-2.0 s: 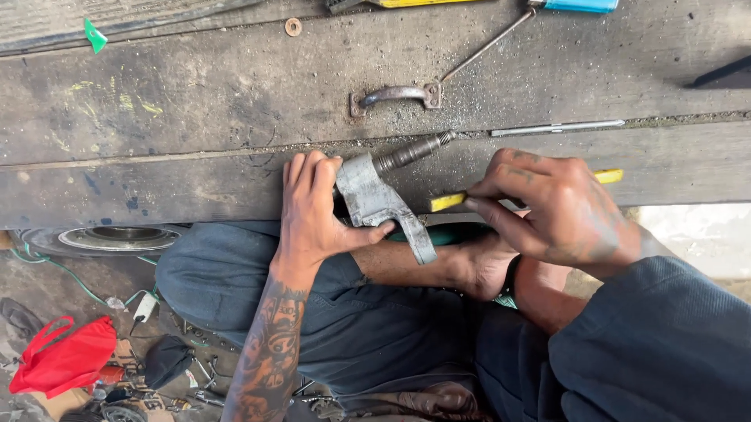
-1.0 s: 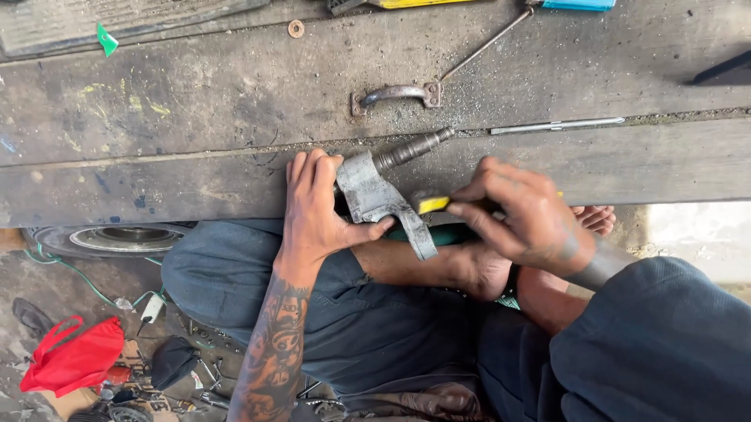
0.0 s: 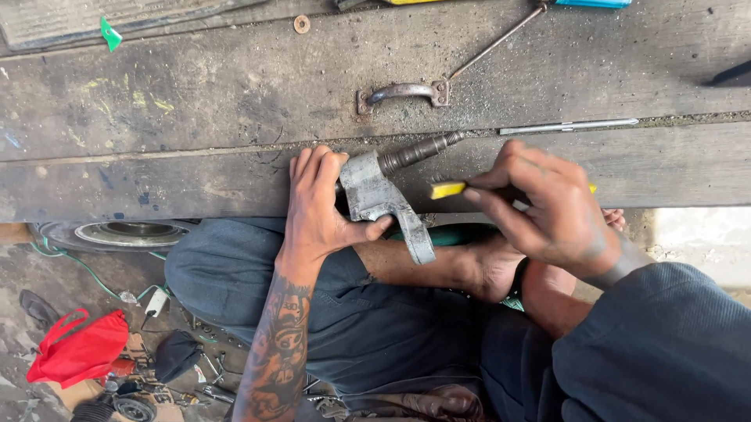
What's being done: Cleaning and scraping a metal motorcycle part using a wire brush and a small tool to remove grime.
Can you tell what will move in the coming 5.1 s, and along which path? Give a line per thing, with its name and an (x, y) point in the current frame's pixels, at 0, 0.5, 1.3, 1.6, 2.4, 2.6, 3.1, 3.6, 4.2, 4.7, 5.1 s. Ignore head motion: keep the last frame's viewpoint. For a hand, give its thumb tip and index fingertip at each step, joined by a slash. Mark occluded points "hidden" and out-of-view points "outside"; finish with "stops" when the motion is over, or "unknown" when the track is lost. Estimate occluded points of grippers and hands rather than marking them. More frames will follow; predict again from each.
yellow-handled wire brush: (458, 188) (416, 217) (419, 214) (443, 205) (418, 210) (478, 143) (557, 61) stops
thin steel screwdriver shaft: (568, 125) (568, 125) (568, 125) (568, 125) (568, 125) (568, 125) (568, 125) (550, 122) (525, 134) (437, 195) (432, 198)
right hand: (472, 192)/(477, 191) (427, 220)/(436, 219) (432, 215)/(441, 216) (453, 210)/(460, 208) (426, 212)/(435, 213) (492, 148)/(492, 141) (553, 86)/(559, 96) (574, 128)/(569, 128) (549, 141)/(556, 134) (492, 209)/(455, 194) (510, 221)/(453, 198)

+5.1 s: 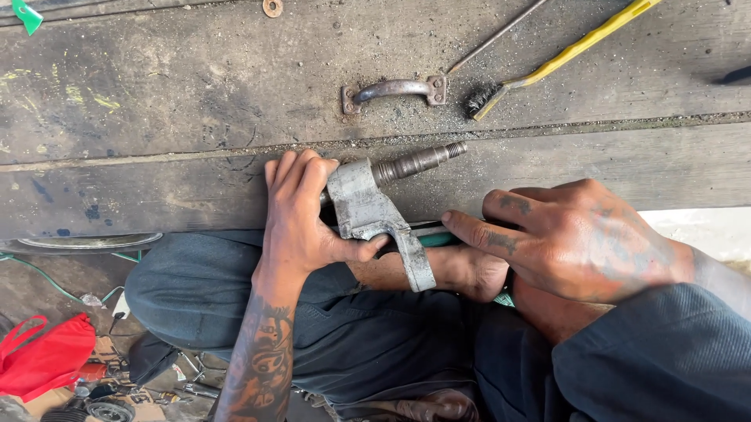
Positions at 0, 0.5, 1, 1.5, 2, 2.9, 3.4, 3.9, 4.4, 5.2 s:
left hand: (391, 246)/(335, 179) (385, 257)/(337, 176) (387, 258)/(337, 175) (385, 261)/(335, 178) (389, 256)/(338, 175) (384, 258)/(338, 175) (386, 253)/(337, 179) (389, 250)/(339, 177) (389, 255)/(339, 177) (390, 247)/(337, 179)
right hand: (512, 239)/(450, 215) (503, 248)/(451, 226) (497, 240)/(443, 230) (506, 268)/(447, 233) (493, 268)/(448, 227) (501, 259)/(455, 223) (500, 249)/(461, 227) (503, 244)/(459, 220) (500, 253)/(455, 227) (492, 232)/(457, 221)

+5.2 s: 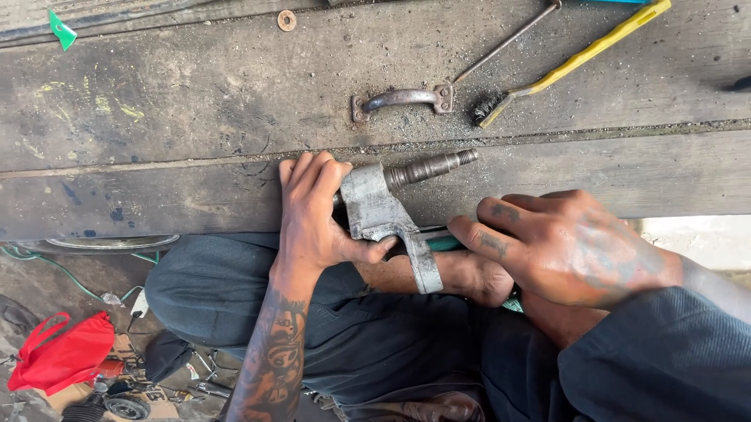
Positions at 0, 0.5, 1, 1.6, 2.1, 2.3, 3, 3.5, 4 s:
thin steel screwdriver shaft: (439, 233) (435, 230) (435, 237) (428, 234) (431, 238) (429, 240) (435, 238) (431, 232) (421, 234)
right hand: (496, 237)/(462, 226) (520, 259)/(453, 225) (506, 263)/(451, 233) (488, 258)/(448, 229) (497, 268)/(452, 230) (487, 252)/(452, 230) (485, 268)/(465, 235) (472, 260)/(450, 224) (489, 250)/(452, 230)

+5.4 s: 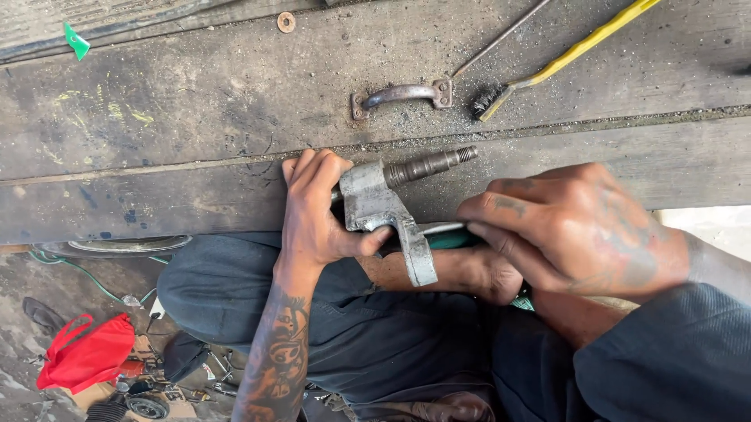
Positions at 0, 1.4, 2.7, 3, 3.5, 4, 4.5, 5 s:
grey metal motorcycle part with threaded shaft: (378, 203) (379, 200) (381, 200) (379, 202) (381, 222) (393, 202) (360, 202) (384, 199)
thin steel screwdriver shaft: (449, 226) (443, 221) (444, 223) (463, 177) (437, 182) (429, 203) (420, 226) (417, 196)
left hand: (389, 239)/(346, 186) (391, 234)/(347, 187) (393, 235)/(348, 186) (391, 237)/(348, 183) (385, 252)/(362, 193) (417, 299)/(375, 194) (358, 262)/(361, 207) (406, 241)/(407, 185)
right hand: (484, 231)/(462, 216) (475, 229)/(458, 208) (479, 244)/(471, 217) (488, 190)/(484, 169) (439, 230)/(433, 172) (446, 224)/(440, 196) (436, 217)/(444, 232) (431, 192)/(429, 194)

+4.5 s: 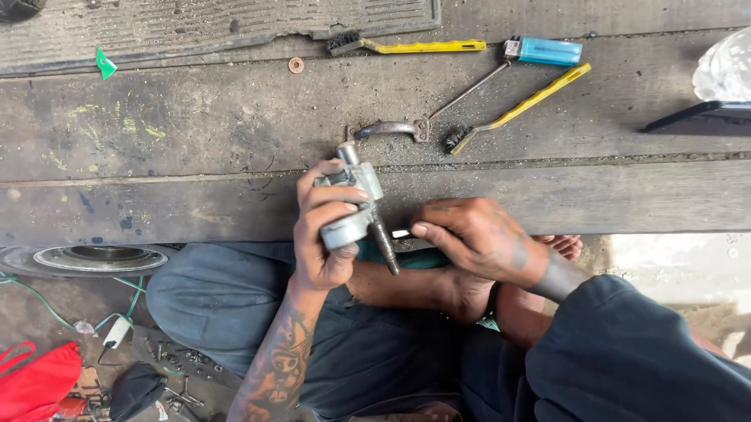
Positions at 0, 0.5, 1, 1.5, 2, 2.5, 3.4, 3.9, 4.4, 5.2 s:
grey metal motorcycle part with threaded shaft: (356, 205) (375, 203) (386, 193) (396, 190) (396, 196) (392, 194) (391, 196) (390, 200) (393, 199) (387, 197)
thin steel screwdriver shaft: (402, 233) (402, 203) (414, 203) (426, 203) (550, 182) (554, 187) (552, 190) (548, 187) (545, 188) (539, 188)
left hand: (352, 253)/(355, 211) (393, 237)/(394, 194) (399, 210)/(401, 186) (412, 205)/(409, 182) (411, 212)/(408, 187) (406, 210)/(403, 188) (402, 214)/(401, 190) (402, 217)/(402, 191) (406, 217)/(403, 190) (398, 216)/(399, 190)
right hand: (416, 225)/(422, 240) (414, 200)/(411, 202) (439, 184)/(423, 189) (436, 202)/(438, 199) (458, 212)/(444, 209) (435, 192)/(438, 202) (442, 194)/(439, 207) (457, 198)/(437, 207) (442, 193)/(442, 212) (426, 197)/(436, 208)

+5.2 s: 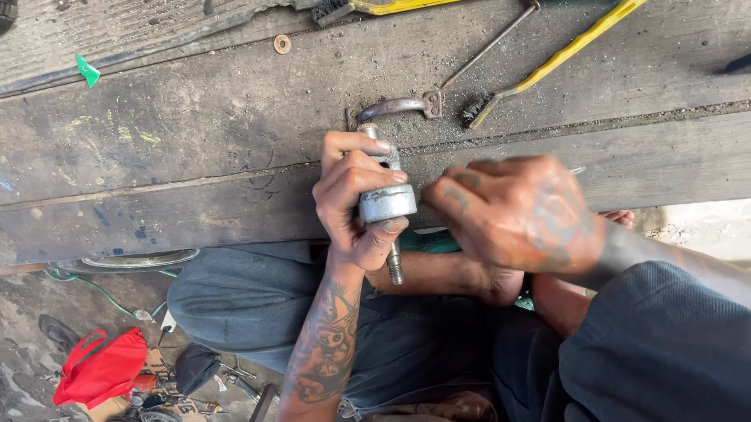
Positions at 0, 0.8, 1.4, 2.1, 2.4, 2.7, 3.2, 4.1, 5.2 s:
grey metal motorcycle part with threaded shaft: (386, 200) (382, 202) (372, 217) (369, 211) (370, 206) (374, 205) stops
thin steel screwdriver shaft: (576, 171) (578, 183) (496, 194) (419, 204) (403, 207) hidden hidden hidden (575, 191)
left hand: (397, 226)/(402, 188) (405, 236)/(404, 195) (392, 240)/(385, 205) (386, 246)/(393, 200) (381, 241)/(393, 193) (384, 242)/(396, 193) (382, 234)/(394, 193) stops
right hand: (435, 191)/(448, 202) (427, 208)/(441, 215) (450, 198)/(456, 208) (429, 203)/(412, 198) (426, 208)/(418, 210) (433, 209)/(415, 212) (447, 262)/(421, 239) (453, 206)/(426, 203) (448, 213)/(423, 210)

